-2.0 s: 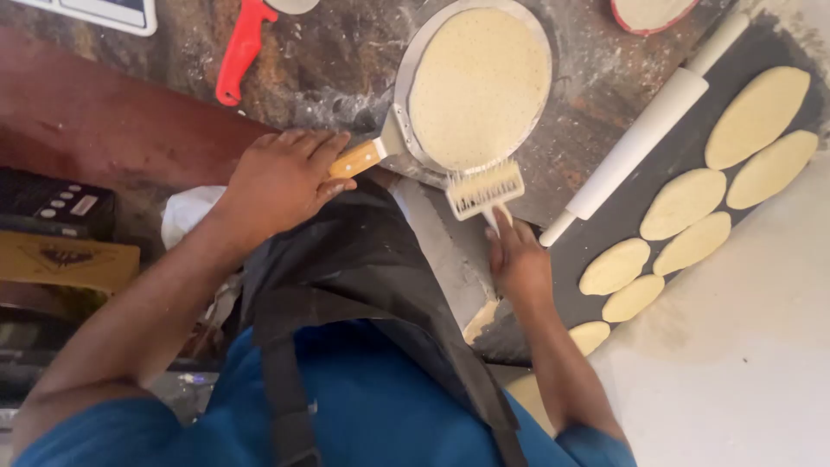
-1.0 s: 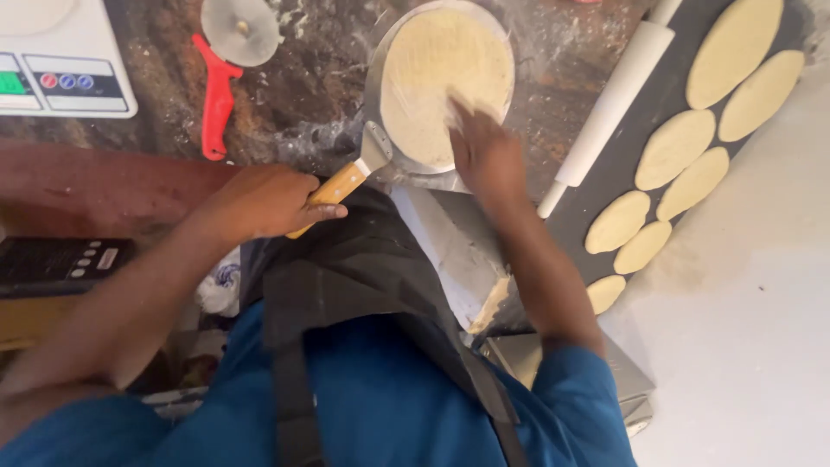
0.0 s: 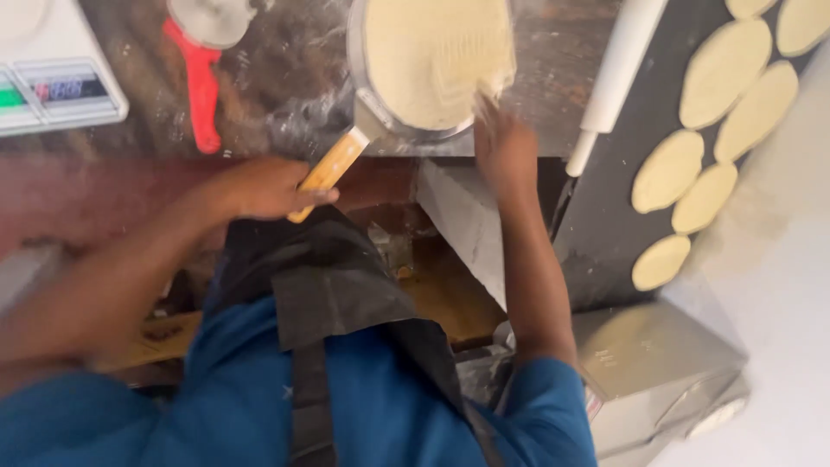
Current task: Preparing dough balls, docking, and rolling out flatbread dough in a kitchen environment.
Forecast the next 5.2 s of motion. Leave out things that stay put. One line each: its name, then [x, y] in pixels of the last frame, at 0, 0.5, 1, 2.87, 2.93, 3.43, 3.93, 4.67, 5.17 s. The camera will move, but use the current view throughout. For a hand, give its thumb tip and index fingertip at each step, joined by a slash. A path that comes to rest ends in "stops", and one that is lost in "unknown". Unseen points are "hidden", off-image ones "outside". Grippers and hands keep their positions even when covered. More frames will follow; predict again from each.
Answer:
round metal pizza peel with wooden handle: [409, 84] [420, 88] [426, 132] [475, 429] [478, 424] [506, 406] [528, 397] stops
white spiked dough docker: [469, 71] [646, 20] hidden hidden hidden hidden hidden hidden hidden
round raw docked flatbread: [434, 58] [447, 51] [434, 79] hidden hidden hidden hidden hidden hidden
steel oven door: hidden hidden hidden [487, 325] [487, 336] [489, 358] [500, 387] [486, 327] [496, 350]
left hand: [333, 198]/[299, 199] [352, 182]/[344, 193] [360, 292]/[330, 276] [462, 363]/[463, 354] [463, 365]/[465, 357] [452, 364]/[446, 357] [457, 359]/[455, 351] [464, 364]/[470, 355] [468, 368]/[471, 362]
right hand: [479, 122]/[482, 93] [619, 20]/[660, 13] [400, 218]/[390, 208] [474, 434]/[473, 426] [476, 431]/[476, 425] [502, 413]/[497, 400] unknown

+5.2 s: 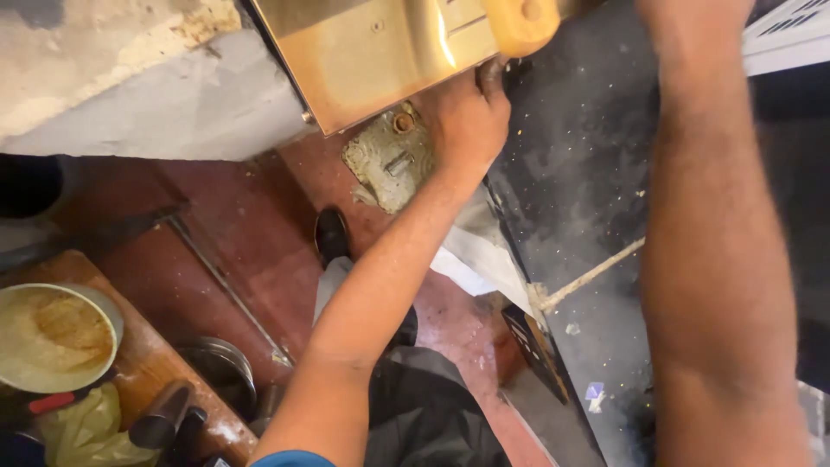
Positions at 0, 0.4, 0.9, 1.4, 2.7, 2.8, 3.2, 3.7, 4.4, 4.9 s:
round metal pizza peel with wooden handle: [521, 23] [521, 23] [521, 23] [521, 23] [521, 23] [521, 23] [521, 23] outside hidden hidden
steel oven door: [396, 52] [367, 82] hidden hidden outside stops
long metal rod tool: [673, 147] [680, 107] [758, 433] outside hidden hidden hidden hidden hidden hidden
baked flatbread with brown spots: hidden hidden [765, 238] [561, 306] hidden hidden hidden hidden hidden hidden
left hand: [499, 63]/[483, 50] [493, 60]/[462, 52] [543, 244]/[516, 189] [511, 346]/[483, 295] [295, 315]/[299, 309] [298, 314]/[301, 306] [307, 352]/[308, 345] [326, 327]/[320, 317] [357, 271]/[348, 256] [358, 277]/[349, 263]
right hand: outside [680, 130]/[659, 132] outside/[653, 456] outside outside/[629, 443] outside outside outside/[555, 14] [743, 50]/[706, 53] unknown

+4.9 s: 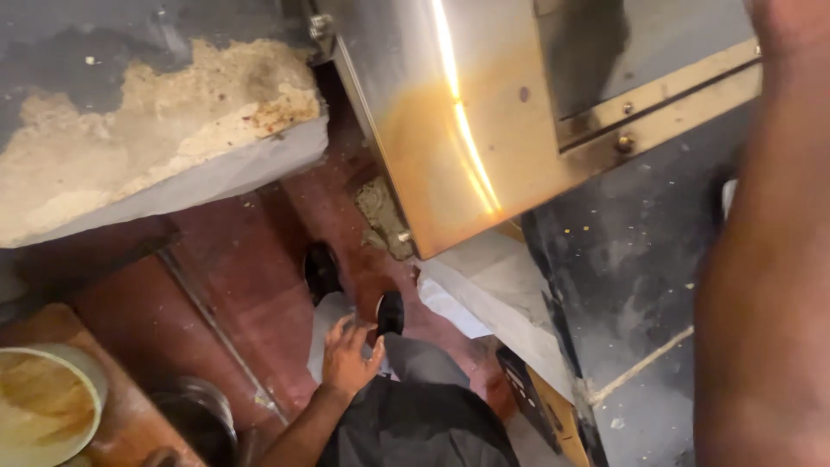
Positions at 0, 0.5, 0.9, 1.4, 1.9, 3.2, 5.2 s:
round metal pizza peel with wooden handle: hidden hidden [713, 182] hidden hidden outside hidden
left hand: [382, 339]/[373, 324] [386, 345]/[379, 334] [389, 352]/[378, 341] [353, 445]/[340, 433] outside outside outside

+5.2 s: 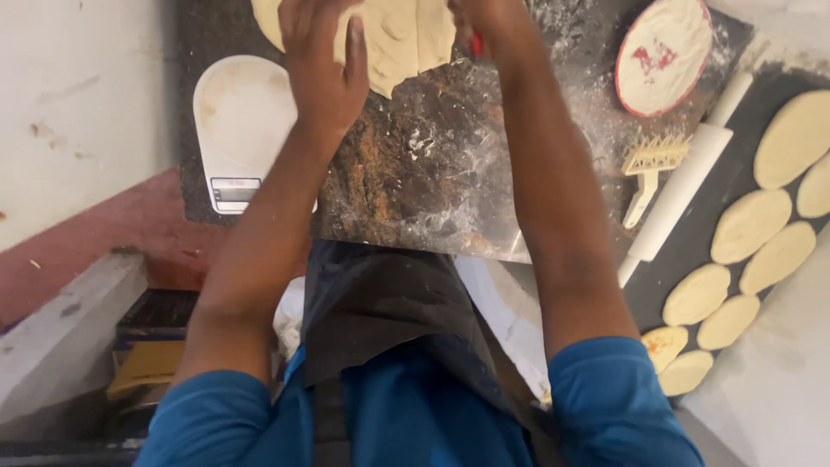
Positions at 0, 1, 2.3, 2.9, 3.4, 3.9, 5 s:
red-handled pizza cutter: hidden [538, 86] [538, 86] [538, 86] [537, 87] [419, 137] [514, 88]
cut dough chunk: [436, 36] [442, 97] [392, 182] [258, 137] [269, 143] stops
left hand: [356, 23]/outside [314, 228]/[274, 201] [246, 266]/[246, 261] [221, 224]/[219, 218] [296, 220]/[292, 214] [324, 242]/[320, 236] [263, 270]/[262, 264]

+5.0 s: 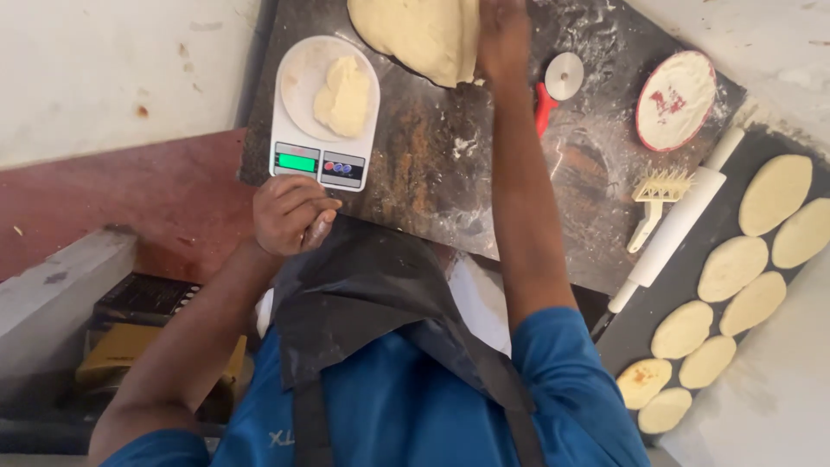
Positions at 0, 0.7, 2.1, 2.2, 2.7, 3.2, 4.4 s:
red-handled pizza cutter: [552, 93] [552, 93] [555, 188] [513, 179] [529, 116] [502, 87] [502, 87]
small dough lump: hidden [445, 55] [440, 107] stops
small dough piece: hidden hidden hidden hidden [434, 171] [416, 176] [317, 69]
left hand: [337, 205]/[334, 202] [419, 259]/[413, 262] [436, 206]/[431, 191] [416, 212]/[413, 201] [389, 244]/[387, 237] [350, 248]/[348, 241] [269, 232]/[270, 227]
right hand: [488, 6]/[496, 7] [452, 81]/[466, 53] [565, 191]/[572, 193] [528, 183]/[534, 180] [531, 132]/[534, 135] [406, 173]/[409, 149] [339, 91]/[342, 49]

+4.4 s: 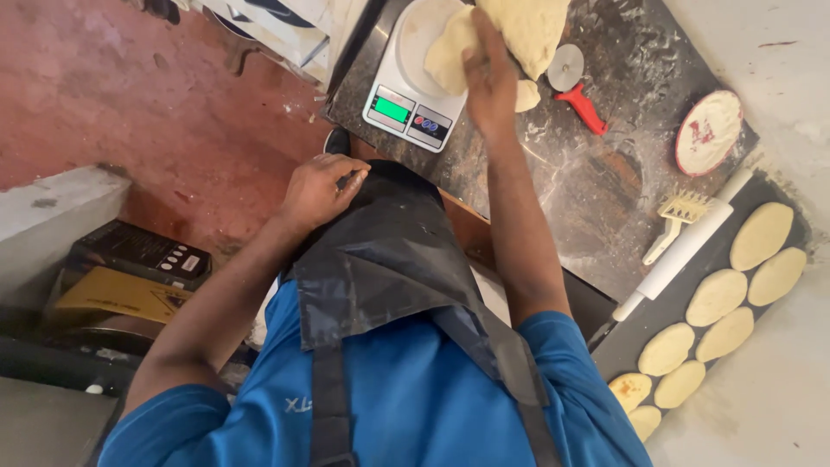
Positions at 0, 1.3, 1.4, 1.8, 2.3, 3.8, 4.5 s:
red-handled pizza cutter: [573, 91] [573, 91] [573, 91] [573, 91] [573, 91] [572, 172] [528, 155]
cut dough chunk: [449, 58] [449, 58] [449, 58] [449, 58] hidden hidden [446, 77]
small dough piece: [464, 26] [446, 39] [446, 39] [441, 37] hidden [488, 164] [488, 164]
left hand: [365, 175]/[365, 171] [408, 48]/[409, 20] [412, 49]/[412, 20] [432, 56]/[438, 10] unknown
right hand: [466, 54]/[479, 17] [536, 133]/[542, 119] [536, 132]/[543, 118] [522, 127]/[527, 115] [534, 148]/[537, 139] [568, 197]/[565, 185] [529, 178]/[531, 187]

